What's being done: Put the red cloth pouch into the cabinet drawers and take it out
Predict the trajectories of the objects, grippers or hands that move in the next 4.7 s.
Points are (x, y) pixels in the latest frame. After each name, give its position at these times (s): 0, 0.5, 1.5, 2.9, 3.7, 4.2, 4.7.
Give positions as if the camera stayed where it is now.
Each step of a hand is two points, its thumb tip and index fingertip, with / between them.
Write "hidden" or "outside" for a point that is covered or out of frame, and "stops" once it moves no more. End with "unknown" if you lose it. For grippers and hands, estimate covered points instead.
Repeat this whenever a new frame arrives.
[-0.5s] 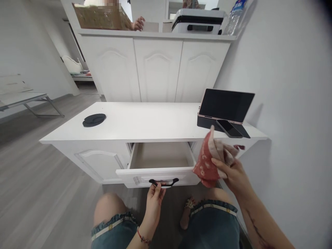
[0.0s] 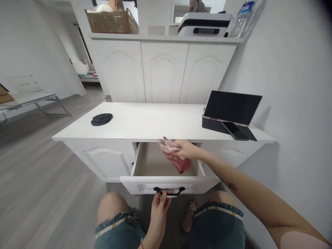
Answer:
red patterned cloth: (176, 156) (159, 173) (153, 155) (176, 153) (176, 175) (162, 176) hidden
white drawer with black handle: (169, 186) (169, 192) stops
left hand: (166, 193)/(165, 192) (166, 199)/(165, 199) stops
right hand: (172, 153)/(170, 152) (167, 188)/(160, 187) (155, 161)/(148, 162) (176, 162)/(171, 156) (189, 190)/(172, 180) (171, 192)/(154, 187) unknown

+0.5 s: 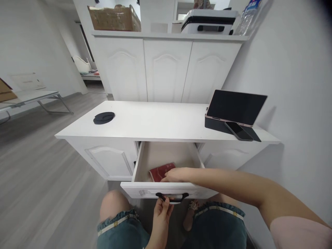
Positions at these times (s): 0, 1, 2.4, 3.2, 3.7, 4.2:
red patterned cloth: (162, 172) (155, 154) (178, 152) (179, 175) (165, 176) hidden
right hand: (169, 188)/(162, 186) (157, 160)/(150, 161) (178, 162)/(173, 155) (192, 190)/(174, 180) (173, 192)/(156, 186) unknown

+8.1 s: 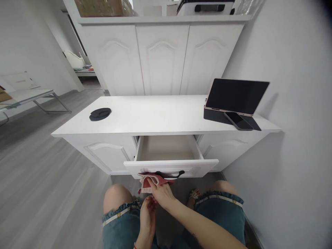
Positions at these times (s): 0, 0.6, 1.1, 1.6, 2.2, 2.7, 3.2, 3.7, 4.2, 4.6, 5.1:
red patterned cloth: (153, 182) (188, 180) (198, 176) (205, 169) (202, 172) (180, 202) (176, 206) (176, 205) (180, 202) (180, 202) (182, 201)
white drawer with black handle: (170, 169) (170, 169) (169, 169) (170, 168) (168, 161) (168, 152) (167, 145) stops
left hand: (151, 197)/(151, 198) (159, 183)/(160, 183) (166, 175)/(163, 178) (167, 174)/(164, 176) (166, 166)/(164, 168) (166, 155)/(163, 160) (165, 148)/(162, 152) (165, 146)/(162, 150) (163, 160)/(159, 162) (161, 159)/(161, 159) (163, 165)/(161, 166)
right hand: (154, 188)/(148, 178) (190, 187)/(181, 177) (198, 182)/(196, 171) (203, 174)/(202, 166) (203, 173)/(203, 165) (182, 196)/(180, 192) (177, 201)/(176, 201) (177, 198)/(177, 201) (179, 197)/(177, 199) (180, 199)/(179, 200) (184, 197)/(182, 198)

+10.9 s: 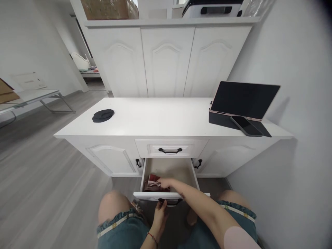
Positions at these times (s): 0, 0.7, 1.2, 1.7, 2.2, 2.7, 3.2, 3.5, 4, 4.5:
red patterned cloth: (155, 184) (147, 177) (152, 170) (176, 173) (191, 178) (186, 183) (175, 182) (169, 181) (157, 180) (178, 179)
white drawer with black handle: (170, 198) (170, 178) (170, 171) (169, 174) (169, 174) (169, 174) (169, 175) (169, 175) (169, 175) (169, 172)
left hand: (168, 199)/(167, 201) (170, 174)/(172, 177) (167, 173)/(173, 176) (167, 174)/(166, 177) (167, 175)/(164, 180) (167, 176)/(164, 180) (164, 184)/(162, 182) (152, 199)/(151, 197) (161, 196)/(158, 195) (166, 179)/(165, 179)
right hand: (162, 191)/(157, 190) (153, 183)/(146, 181) (154, 180)/(152, 179) (180, 182)/(174, 177) (195, 188)/(188, 177) (181, 182)/(183, 181) unknown

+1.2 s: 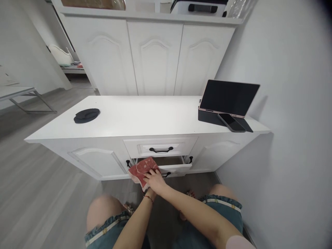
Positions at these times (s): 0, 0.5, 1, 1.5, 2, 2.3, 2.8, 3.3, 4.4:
red patterned cloth: (144, 171) (168, 172) (182, 175) (178, 180) (167, 180) (161, 181) (149, 181) (170, 177) (175, 178)
left hand: (159, 173)/(165, 175) (159, 174)/(158, 177) (159, 175)/(156, 180) (159, 175)/(156, 180) (156, 184)/(154, 182) (144, 201)/(142, 199) (153, 197)/(150, 196) (158, 179)/(157, 179) (160, 175)/(156, 178)
right hand: (146, 181)/(143, 181) (172, 181)/(166, 176) (187, 185)/(180, 175) (173, 180)/(175, 179) unknown

